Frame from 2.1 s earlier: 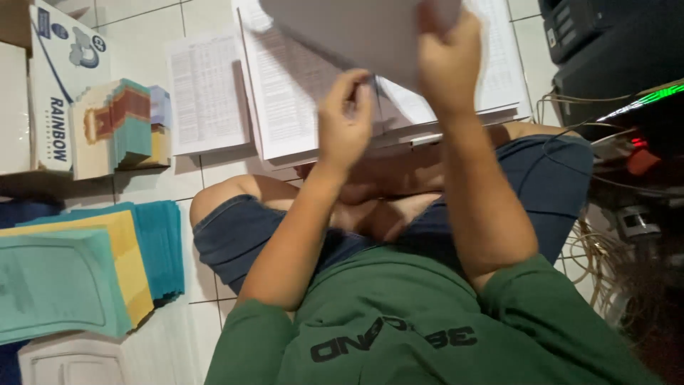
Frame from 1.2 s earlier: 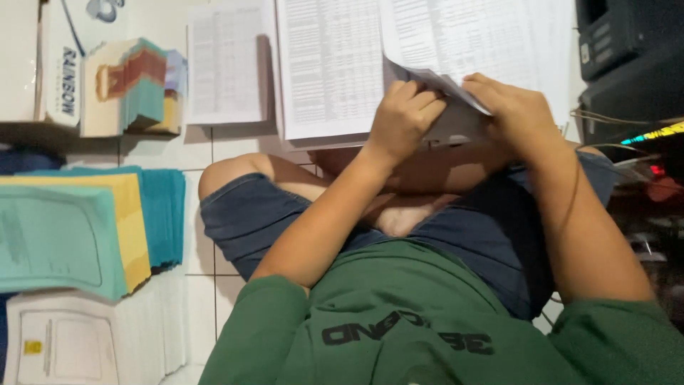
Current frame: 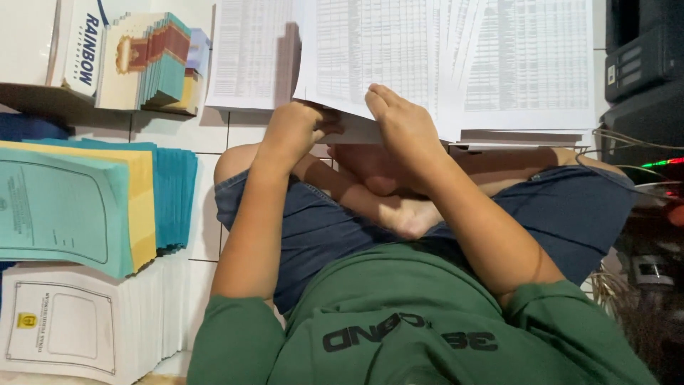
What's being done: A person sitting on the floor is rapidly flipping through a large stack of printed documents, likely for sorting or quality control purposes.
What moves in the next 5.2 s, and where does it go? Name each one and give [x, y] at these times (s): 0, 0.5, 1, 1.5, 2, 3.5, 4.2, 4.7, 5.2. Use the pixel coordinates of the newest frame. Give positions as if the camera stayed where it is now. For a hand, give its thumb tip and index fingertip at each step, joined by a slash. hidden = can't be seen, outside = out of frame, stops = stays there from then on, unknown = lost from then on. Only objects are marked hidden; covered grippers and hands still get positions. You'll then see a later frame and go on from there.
bundle of white sheets printed with dense tables: [379, 53] [383, 47] [532, 47] [518, 56] [546, 34] [384, 49] [534, 44] [528, 31] [389, 37]
left hand: [326, 133]/[324, 129] [350, 75]/[346, 66] [476, 130]/[468, 119] [454, 124]/[446, 121] [413, 104]/[406, 86] [347, 87]/[351, 86] [496, 127]/[486, 110] [484, 99]/[476, 93] [346, 131]/[340, 124]
right hand: [380, 110]/[364, 98] [403, 93]/[390, 85] [577, 56]/[562, 36] [536, 122]/[509, 87] [548, 73]/[556, 83] [392, 109]/[383, 91] [561, 98]/[543, 62] [546, 108]/[537, 92] [399, 91]/[381, 83]

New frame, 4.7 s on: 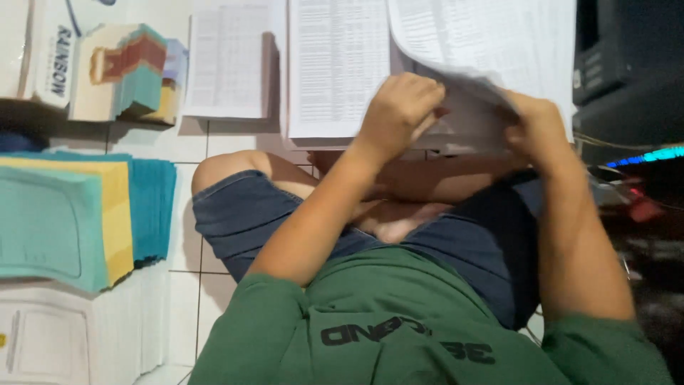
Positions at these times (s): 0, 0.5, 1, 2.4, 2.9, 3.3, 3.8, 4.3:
bundle of white sheets printed with dense tables: [481, 41] [349, 47] [343, 58] [353, 54] [355, 23] [415, 45] [440, 21] [423, 34]
left hand: [443, 106]/[435, 100] [316, 139]/[310, 132] [297, 141]/[295, 136] [376, 190]/[369, 191] [307, 115]/[270, 93] [327, 45]/[309, 34] [313, 51]/[302, 18] [332, 43]/[286, 26]
right hand: [505, 113]/[495, 97] [362, 99]/[345, 92] [351, 127]/[331, 105] [366, 139]/[344, 105] [437, 96]/[421, 93] [500, 62]/[503, 54] [517, 72]/[546, 28] [495, 58]/[520, 37]

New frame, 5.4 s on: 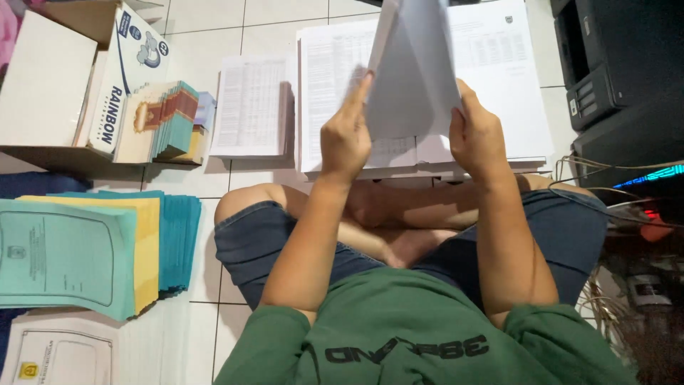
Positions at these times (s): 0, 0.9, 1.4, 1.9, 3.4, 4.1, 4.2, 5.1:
bundle of white sheets printed with dense tables: [411, 70] [413, 69] [404, 85] [417, 72] [417, 61] [423, 97] [427, 102] [423, 88]
left hand: [357, 109]/[362, 81] [337, 101]/[337, 79] [312, 89]/[268, 80] [322, 105]/[282, 80] [321, 104]/[316, 87] [312, 102]/[272, 68] [326, 103]/[296, 72] [325, 105]/[305, 84]
right hand: [461, 112]/[458, 82] [466, 108]/[474, 80] [480, 94]/[499, 66] [502, 98]/[533, 63] [493, 95]/[504, 75] [533, 97]/[603, 38] [531, 96]/[592, 38] [507, 98]/[516, 77]

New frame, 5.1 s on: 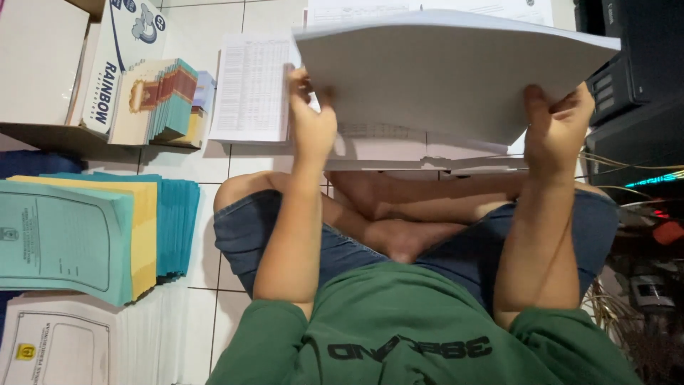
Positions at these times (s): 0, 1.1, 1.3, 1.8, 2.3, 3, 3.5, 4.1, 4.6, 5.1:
bundle of white sheets printed with dense tables: [440, 77] [451, 61] [435, 63] [414, 65] [293, 77] [255, 99] [267, 104] [266, 107] [266, 104] [261, 85]
left hand: [333, 91]/[313, 68] [363, 82]/[353, 54] [362, 97]/[348, 76] [345, 97]/[343, 81] [234, 71]/[230, 57] [215, 98]/[213, 87] [223, 112]/[222, 106] [226, 97]/[225, 102] [232, 95]/[225, 99] [250, 73]/[242, 61]
right hand: [531, 91]/[541, 68] [492, 104]/[494, 81] [456, 100]/[455, 83] [445, 98]/[452, 83] [324, 57]/[323, 41] [300, 97]/[297, 100] [312, 104]/[304, 105] [279, 97]/[282, 102] [261, 83]/[269, 83] [459, 60]/[455, 39]

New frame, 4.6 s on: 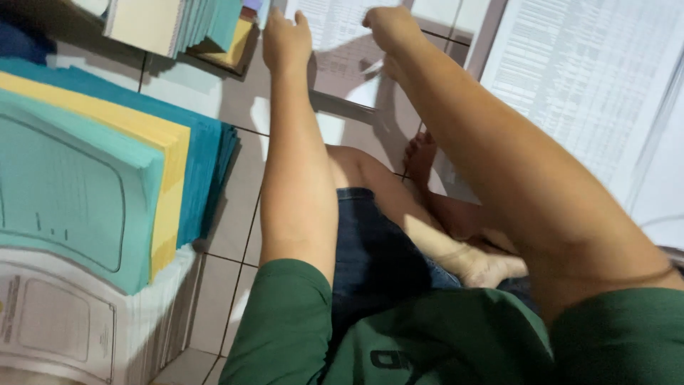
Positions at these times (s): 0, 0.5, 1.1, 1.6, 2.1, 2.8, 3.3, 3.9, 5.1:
bundle of white sheets printed with dense tables: [344, 45] [360, 26] stops
bundle of white sheets with letterhead top page: [663, 171] [663, 171] outside outside outside outside [681, 132] [576, 119] [564, 130]
left hand: [294, 12]/[278, 11] [383, 23]/outside outside [657, 253]/[676, 254] [683, 249]/outside [646, 264]/[657, 232] [510, 225]/[522, 186] [509, 224]/[521, 221] [497, 214]/[506, 195]
right hand: [369, 25]/[373, 24] outside outside outside outside outside outside [584, 220]/[582, 179] [583, 219]/[577, 178]

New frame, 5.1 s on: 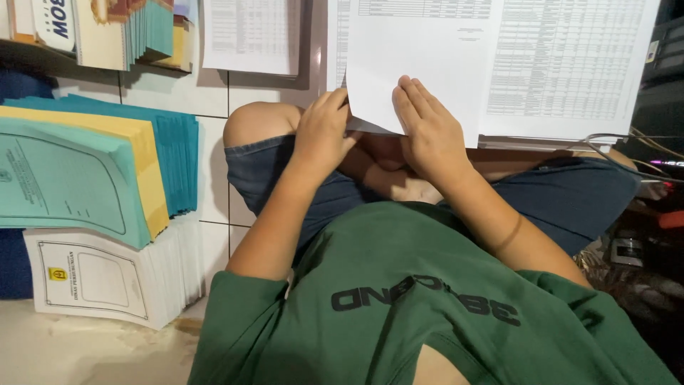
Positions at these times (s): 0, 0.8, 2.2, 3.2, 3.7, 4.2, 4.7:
bundle of white sheets with letterhead top page: [419, 56] [681, 89] [467, 30] [405, 44] [404, 44] [439, 21] [605, 64]
left hand: [357, 132]/[355, 116] [517, 139]/[524, 98] [368, 143]/[367, 114] [351, 135]/[346, 125] [348, 135]/[345, 129] [412, 92]/[414, 84] [507, 143]/[509, 114]
right hand: [413, 122]/[397, 91] outside [485, 85]/[464, 60] [401, 108]/[388, 96] [401, 110]/[388, 96] [472, 85]/[465, 68] [611, 105]/[608, 74]

